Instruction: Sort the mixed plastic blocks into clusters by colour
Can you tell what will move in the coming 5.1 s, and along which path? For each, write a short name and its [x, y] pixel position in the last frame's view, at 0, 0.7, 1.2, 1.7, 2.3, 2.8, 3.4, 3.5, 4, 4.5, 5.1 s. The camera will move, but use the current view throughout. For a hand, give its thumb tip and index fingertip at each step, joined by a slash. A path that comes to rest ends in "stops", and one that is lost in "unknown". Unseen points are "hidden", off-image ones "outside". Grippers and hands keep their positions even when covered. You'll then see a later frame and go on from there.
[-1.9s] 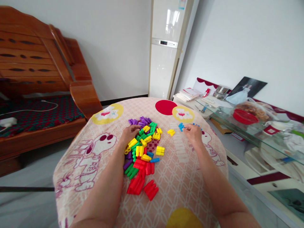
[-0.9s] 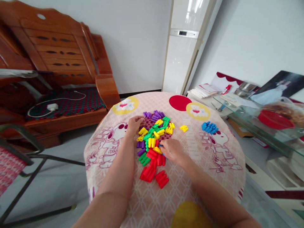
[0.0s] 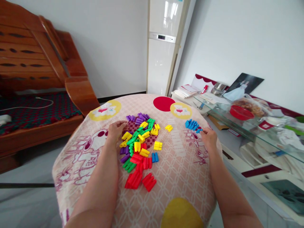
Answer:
blue plastic block: [155, 157] [155, 157] [155, 160] [191, 130] hidden hidden hidden hidden hidden hidden hidden
right hand: [201, 131]/[200, 130] [190, 133]/[187, 132] [156, 160]/[156, 158] [192, 130]/[191, 130] [159, 146]/[157, 139] [160, 133]/[157, 126] [190, 134]/[187, 132] [194, 134]/[193, 132] [191, 135]/[191, 131] [190, 133]/[191, 132] [195, 132]/[194, 130]

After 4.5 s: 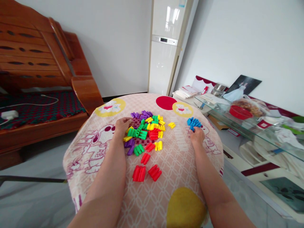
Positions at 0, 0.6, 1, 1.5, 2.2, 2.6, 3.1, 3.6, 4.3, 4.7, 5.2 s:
yellow plastic block: [171, 125] [171, 125] [171, 125] [171, 125] [171, 125] [171, 125] [170, 125] [164, 122] [175, 117] stops
right hand: [192, 130]/[192, 129] [197, 129]/[195, 128] [197, 127]/[195, 126] unknown

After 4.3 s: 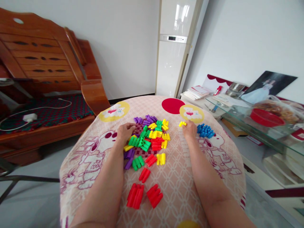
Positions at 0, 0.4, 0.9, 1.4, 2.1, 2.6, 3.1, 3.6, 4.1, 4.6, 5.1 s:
yellow plastic block: hidden hidden [159, 134] [163, 130] [169, 129] [188, 123] [184, 125] [184, 126] [184, 126] [184, 126] hidden
yellow plastic block: hidden hidden hidden hidden [152, 141] [152, 141] [152, 141] [152, 141] [152, 141] [158, 137] [179, 131]
right hand: [185, 124]/[184, 122] [162, 129]/[161, 123] [169, 127]/[168, 124] [165, 133]/[163, 130] [170, 130]/[169, 128] [190, 123]/[189, 123] [185, 126]/[185, 125] [171, 148]/[175, 145] [156, 143]/[161, 145] [158, 138]/[155, 139] [184, 130]/[181, 129]

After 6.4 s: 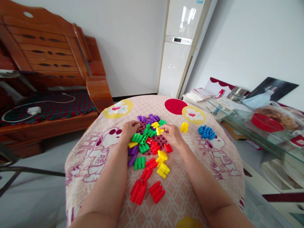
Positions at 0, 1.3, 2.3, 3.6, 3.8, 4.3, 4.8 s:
yellow plastic block: [160, 131] [185, 127] hidden hidden hidden hidden hidden
yellow plastic block: [163, 170] [163, 170] [181, 131] [185, 131] hidden hidden hidden
right hand: [163, 133]/[158, 130] [188, 130]/[186, 130] [183, 128]/[180, 127] unknown

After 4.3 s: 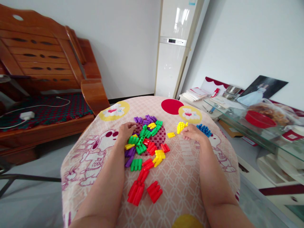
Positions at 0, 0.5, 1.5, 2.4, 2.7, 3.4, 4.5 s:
yellow plastic block: [152, 125] [152, 125] [152, 125] [152, 128] [155, 131] [157, 138] [166, 133]
left hand: [137, 127]/[137, 125] [137, 126]/[138, 126] [138, 126]/[138, 125] [150, 134]/[154, 127] [152, 134]/[156, 130] [134, 123]/[135, 121] [153, 129]/[153, 125]
right hand: [183, 133]/[182, 136] [191, 126]/[186, 123] unknown

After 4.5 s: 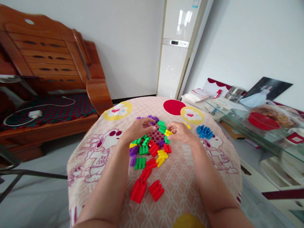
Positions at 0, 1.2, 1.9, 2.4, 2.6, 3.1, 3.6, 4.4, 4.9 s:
yellow plastic block: [168, 133] [188, 130] hidden hidden hidden hidden hidden hidden hidden
yellow plastic block: hidden [138, 136] [139, 134] [157, 132] [160, 131] [187, 134] [186, 134] hidden hidden
small yellow plastic block: [173, 135] [173, 135] [173, 135] [173, 135] [173, 135] [173, 135] [173, 135] [176, 126] [180, 124]
green plastic block: hidden [134, 124] [124, 141] stops
left hand: [155, 129]/[156, 125] [139, 127]/[137, 125] [140, 132]/[140, 133] [159, 130]/[155, 128] [161, 129]/[157, 130] [157, 129]/[157, 129] [155, 128]/[155, 129] [151, 127]/[150, 127] [148, 126]/[147, 126]
right hand: [169, 138]/[168, 131] [190, 134]/[191, 128] [172, 129]/[169, 126] [155, 136]/[154, 129] [162, 133]/[161, 134] [189, 134]/[187, 136] [190, 132]/[187, 131] [176, 128]/[174, 126] [179, 125]/[177, 125]

